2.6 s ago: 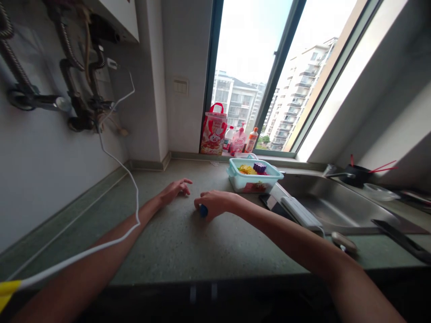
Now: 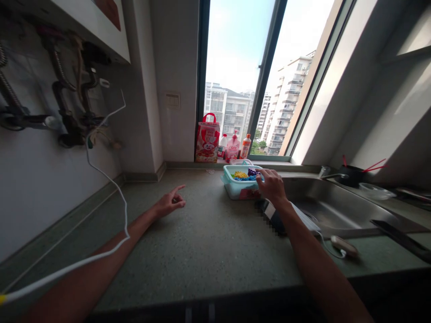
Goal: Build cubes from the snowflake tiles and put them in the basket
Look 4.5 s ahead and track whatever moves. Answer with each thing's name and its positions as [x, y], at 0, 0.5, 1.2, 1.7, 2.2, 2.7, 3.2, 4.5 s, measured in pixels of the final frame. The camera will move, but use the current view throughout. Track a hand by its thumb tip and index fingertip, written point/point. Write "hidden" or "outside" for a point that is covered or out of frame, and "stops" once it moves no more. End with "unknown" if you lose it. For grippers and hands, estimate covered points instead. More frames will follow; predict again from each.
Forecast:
blue snowflake tile cube: [252, 178] [252, 178] [240, 181] [210, 186] [210, 186] [210, 186] hidden hidden
mint green plastic basket: [244, 183] [248, 184] [234, 187] [204, 192] [203, 194] stops
white lid with teal handle: [241, 162] [241, 162] [241, 162] [241, 162] [240, 172] [237, 163] [201, 179] [203, 180]
pile of colorful snowflake tiles: [244, 175] [244, 175] [230, 178] [201, 183] [201, 184] [201, 184] hidden hidden
left hand: [185, 203]/[185, 187] [186, 205]/[186, 188] [186, 203]/[185, 185] [174, 190]/[176, 177] [161, 181]/[169, 177] [163, 182]/[173, 178] [162, 182]/[173, 179] [170, 187]/[171, 176]
right hand: [259, 175]/[256, 170] [273, 178]/[273, 177] [256, 178]/[258, 182] [235, 181]/[231, 181] [243, 167]/[242, 167] [245, 161]/[249, 162] [209, 171]/[214, 168] [232, 182]/[223, 182]

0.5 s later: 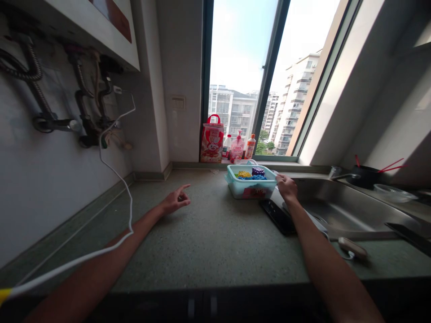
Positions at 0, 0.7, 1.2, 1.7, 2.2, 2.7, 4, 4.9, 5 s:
blue snowflake tile cube: [257, 177] [244, 180] [213, 184] [213, 184] [213, 184] hidden hidden hidden hidden
mint green plastic basket: [251, 182] [237, 185] [207, 189] [206, 191] stops
white lid with teal handle: [246, 162] [246, 162] [246, 162] [245, 171] [241, 162] [204, 177] stops
pile of colorful snowflake tiles: [249, 174] [234, 177] [205, 181] [205, 182] [205, 182] hidden hidden hidden hidden
left hand: [191, 201]/[190, 186] [191, 200]/[190, 183] [179, 187]/[181, 175] [167, 178]/[175, 175] [169, 179]/[178, 177] [168, 179]/[179, 177] [175, 184]/[177, 174] [180, 186]/[177, 174] [182, 187]/[178, 174]
right hand: [278, 177]/[278, 176] [259, 177]/[261, 181] [238, 179]/[234, 179] [247, 167]/[247, 167] [249, 160]/[252, 161] [212, 169]/[217, 167] [235, 180]/[226, 181] [224, 188]/[232, 172] [223, 190]/[232, 172]

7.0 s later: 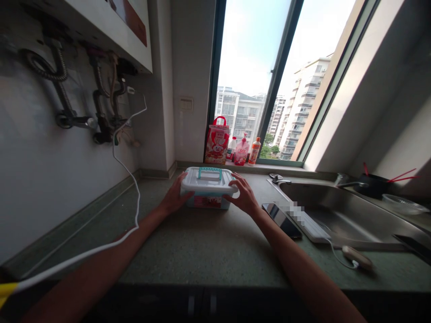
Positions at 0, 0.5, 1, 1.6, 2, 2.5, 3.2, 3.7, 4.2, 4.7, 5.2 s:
mint green plastic basket: [209, 193] [223, 180] [261, 175] [265, 181] [265, 181] [265, 181] [264, 181] [263, 181] [261, 181] [242, 180] [206, 192]
white lid with teal handle: [209, 179] [223, 169] [263, 166] [266, 171] [266, 171] [266, 171] [264, 171] [264, 171] [262, 171] [242, 169] [207, 176]
left hand: [193, 192]/[187, 173] [188, 188]/[182, 169] [189, 189]/[186, 172] [195, 198]/[195, 184] [203, 212]/[201, 197] [203, 212]/[201, 197] [202, 211]/[201, 197] [202, 212]/[200, 197] [202, 211]/[201, 198] [202, 210]/[201, 196] [169, 172]/[178, 166]
right hand: [224, 195]/[228, 186] [239, 183]/[241, 183] [272, 181]/[272, 179] [242, 185]/[242, 174] [209, 214]/[209, 201] [218, 208]/[216, 193] [270, 185]/[269, 178] [269, 184]/[272, 180] [272, 184]/[273, 181] [257, 181]/[259, 177] [228, 188]/[232, 187]

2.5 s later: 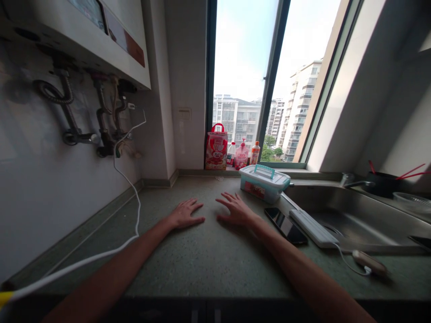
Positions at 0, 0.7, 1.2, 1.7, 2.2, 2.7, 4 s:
mint green plastic basket: [264, 185] [264, 185] [264, 184] [262, 184] [242, 185] [206, 198] [202, 209]
white lid with teal handle: [265, 174] [265, 174] [265, 174] [263, 174] [242, 174] [206, 183] [202, 193]
left hand: [204, 219]/[203, 203] [204, 218]/[202, 204] [204, 219]/[202, 204] [204, 218]/[203, 204] [203, 216]/[203, 203] [170, 180]/[178, 173] [180, 188]/[182, 180]
right hand: [220, 214]/[217, 198] [272, 189]/[271, 182] [271, 188]/[274, 183] [274, 188]/[274, 184] [258, 185]/[259, 181] [228, 194]/[231, 192] [224, 210]/[228, 203]

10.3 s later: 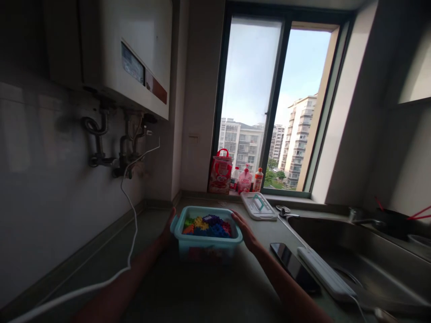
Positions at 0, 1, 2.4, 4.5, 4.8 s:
mint green plastic basket: [207, 238] [197, 226] [168, 214] [244, 217] [247, 210]
pile of colorful snowflake tiles: [207, 226] [196, 215] hidden [170, 230] [170, 230]
left hand: [179, 206]/[187, 216] [178, 214]/[181, 203] [166, 203]/[175, 207] [215, 271]/[216, 239] [233, 222]/[224, 213]
right hand: [232, 211]/[228, 209] [219, 222]/[211, 226] unknown

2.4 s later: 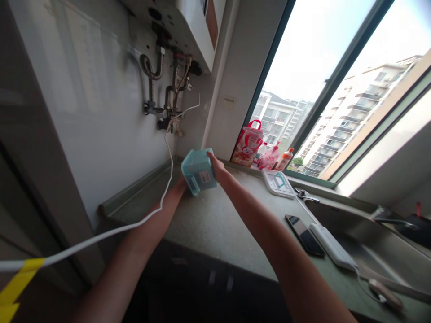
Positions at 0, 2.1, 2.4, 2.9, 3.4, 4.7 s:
mint green plastic basket: [199, 171] [270, 188] [278, 182] [284, 184] [290, 193] [288, 196]
left hand: [198, 162]/[204, 167] [240, 220]/[242, 199] [264, 189]/[250, 181] [262, 188]/[256, 173] [265, 195]/[263, 181] [200, 201]/[205, 192]

